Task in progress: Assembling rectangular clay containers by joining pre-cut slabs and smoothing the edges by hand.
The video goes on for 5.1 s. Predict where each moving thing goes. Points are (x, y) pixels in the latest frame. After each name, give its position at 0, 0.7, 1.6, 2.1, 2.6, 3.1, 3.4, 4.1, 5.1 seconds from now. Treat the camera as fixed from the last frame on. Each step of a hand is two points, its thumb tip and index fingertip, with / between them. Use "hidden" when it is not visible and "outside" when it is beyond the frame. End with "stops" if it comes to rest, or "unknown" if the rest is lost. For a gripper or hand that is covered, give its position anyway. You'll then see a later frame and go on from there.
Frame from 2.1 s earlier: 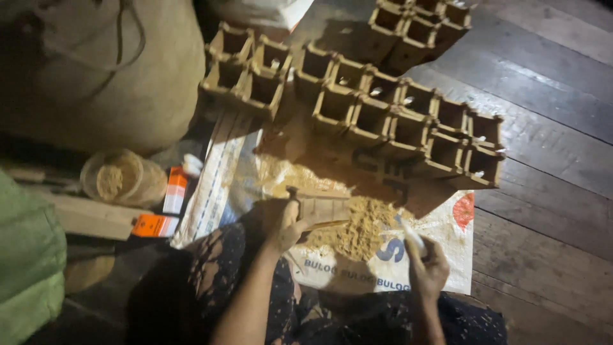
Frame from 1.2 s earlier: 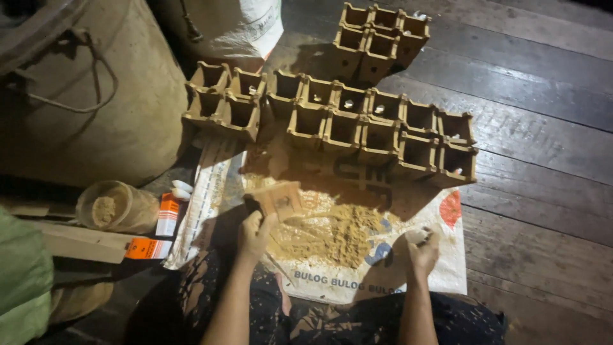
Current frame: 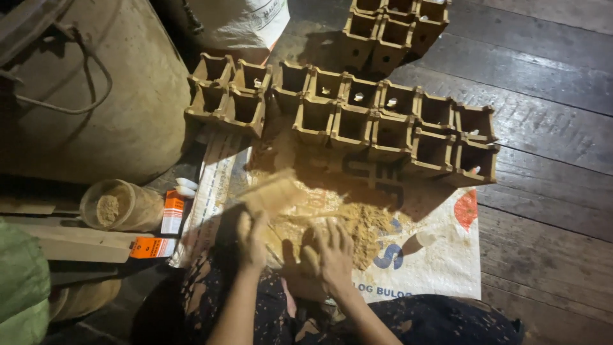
brown rectangular grooved container: (273, 195) (241, 187) (277, 194) (298, 210) (308, 214) (310, 216) (311, 216) (314, 218) (306, 211)
left hand: (264, 211)/(261, 204) (236, 204)/(225, 200) (275, 218)/(267, 206) (306, 232)/(291, 215) (312, 235)/(298, 220) (315, 235)/(301, 223) (316, 237)/(302, 223) (315, 237)/(304, 227) (301, 231)/(289, 224)
right hand: (305, 248)/(315, 225) (261, 242)/(263, 226) (352, 229)/(347, 208) (349, 224)/(349, 221) (335, 230)/(337, 220) (333, 228)/(334, 225) (332, 231)/(338, 225) (332, 232)/(341, 225) (357, 244)/(354, 239)

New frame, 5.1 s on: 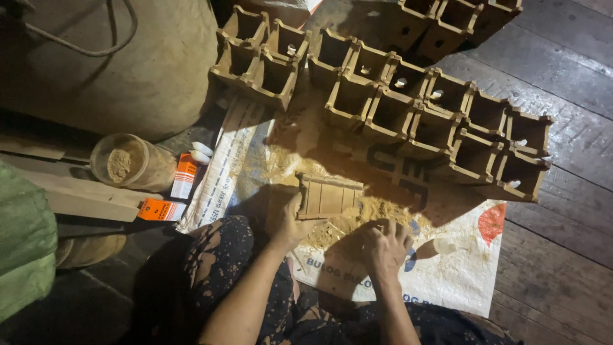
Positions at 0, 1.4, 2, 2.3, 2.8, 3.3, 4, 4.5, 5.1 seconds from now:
brown rectangular grooved container: (329, 198) (331, 198) (328, 194) (331, 195) (333, 198) (335, 199) (334, 199) (338, 200) (338, 207)
left hand: (320, 219)/(308, 209) (329, 217)/(320, 196) (325, 217)/(304, 193) (331, 216)/(319, 193) (323, 219)/(320, 199) (318, 208)/(327, 197) (327, 212)/(323, 209) (321, 208)/(323, 213) (335, 224)/(328, 220)
right hand: (372, 239)/(370, 233) (336, 225)/(352, 208) (363, 226)/(362, 220) (366, 238)/(364, 229) (327, 219)/(331, 210) (315, 227)/(323, 208) (366, 231)/(371, 227) (308, 232)/(314, 215) (327, 223)/(354, 191)

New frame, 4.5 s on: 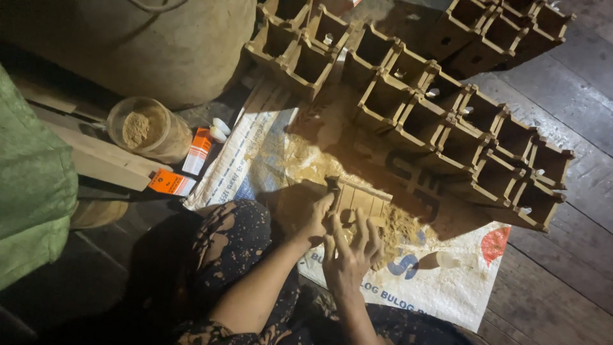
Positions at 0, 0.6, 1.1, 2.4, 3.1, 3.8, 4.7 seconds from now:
left hand: (342, 207)/(343, 213) (355, 226)/(349, 221) (355, 220)/(347, 223) (347, 230)/(350, 217) (350, 219)/(349, 204) (347, 215)/(347, 208) (351, 228)/(345, 219)
right hand: (328, 230)/(337, 214) (347, 224)/(380, 196) (352, 211)/(374, 191) (370, 232)/(385, 219) (352, 237)/(378, 218) (338, 237)/(352, 219) (354, 228)/(382, 204)

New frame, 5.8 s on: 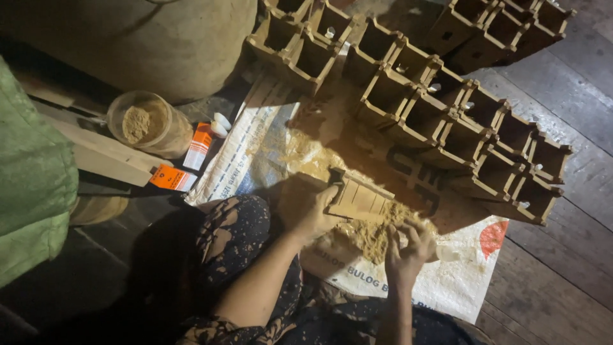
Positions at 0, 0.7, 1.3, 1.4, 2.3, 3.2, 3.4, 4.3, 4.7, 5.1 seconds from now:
brown rectangular grooved container: (361, 198) (359, 198) (359, 197) (359, 198) (361, 204) (360, 200) (360, 200) (343, 181) (359, 198) (356, 201)
left hand: (345, 215)/(347, 205) (349, 219)/(341, 219) (343, 212)/(341, 207) (340, 214)/(340, 209) (346, 219)/(351, 208) (347, 215)/(345, 205) (347, 215)/(346, 207) (343, 199)/(334, 195) (351, 212)/(343, 208) (350, 215)/(343, 218)
right hand: (387, 228)/(392, 229) (353, 208)/(363, 208) (377, 242)/(375, 237) (383, 240)/(381, 239) (386, 233)/(395, 222) (368, 253)/(366, 242) (370, 249)/(369, 241) (378, 237)/(379, 232) (389, 227)/(388, 228) (338, 224)/(350, 221)

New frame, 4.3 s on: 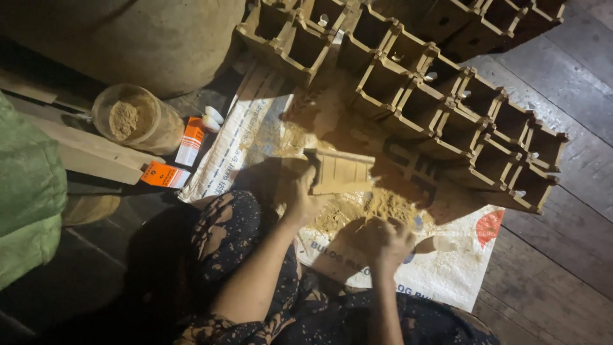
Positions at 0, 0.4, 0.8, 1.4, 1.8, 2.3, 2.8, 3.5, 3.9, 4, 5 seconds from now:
brown rectangular grooved container: (341, 172) (357, 190) (355, 193) (355, 191) (357, 194) (362, 198) (356, 187) (358, 189) (354, 187) stops
small white glue bottle: (444, 243) (444, 243) (444, 243) (444, 243) (444, 243) (444, 243) (445, 252) (450, 249) (432, 240) (412, 233) (343, 225)
left hand: (341, 191)/(332, 187) (349, 204)/(341, 200) (348, 207)/(341, 210) (342, 211)/(338, 213) (343, 214)/(342, 215) (345, 221)/(342, 212) (343, 199)/(341, 196) (350, 203)/(338, 201) (348, 202)/(337, 199) (347, 202)/(335, 197) (329, 183)/(328, 200)
right hand: (377, 228)/(378, 223) (388, 218)/(387, 219) (336, 217)/(349, 214) (343, 208)/(357, 208) (346, 206)/(361, 206) (351, 213)/(374, 210) (441, 239)/(451, 247) (441, 232)/(451, 236) (422, 237)/(429, 243) (401, 236)/(413, 243) (337, 230)/(348, 218)

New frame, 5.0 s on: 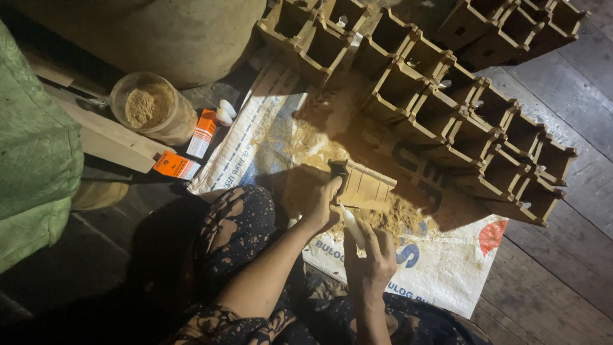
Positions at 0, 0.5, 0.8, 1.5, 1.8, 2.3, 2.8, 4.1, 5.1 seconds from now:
small white glue bottle: (352, 226) (352, 227) (351, 227) (350, 228) (350, 228) (351, 228) (356, 230) (374, 231) (388, 233)
left hand: (340, 184)/(338, 201) (342, 186)/(341, 193) (340, 186)/(339, 195) (339, 188)/(340, 185) (339, 185)/(336, 200) (341, 189)/(340, 187) (339, 197)/(341, 202) (355, 207)/(348, 202) (351, 207)/(353, 197)
right hand: (347, 231)/(359, 219) (349, 229)/(357, 220) (349, 229)/(356, 220) (347, 228)/(354, 221) (346, 230)/(356, 221) (349, 231)/(357, 220) (352, 231)/(362, 221) (369, 229)/(378, 226) (383, 229)/(392, 229)

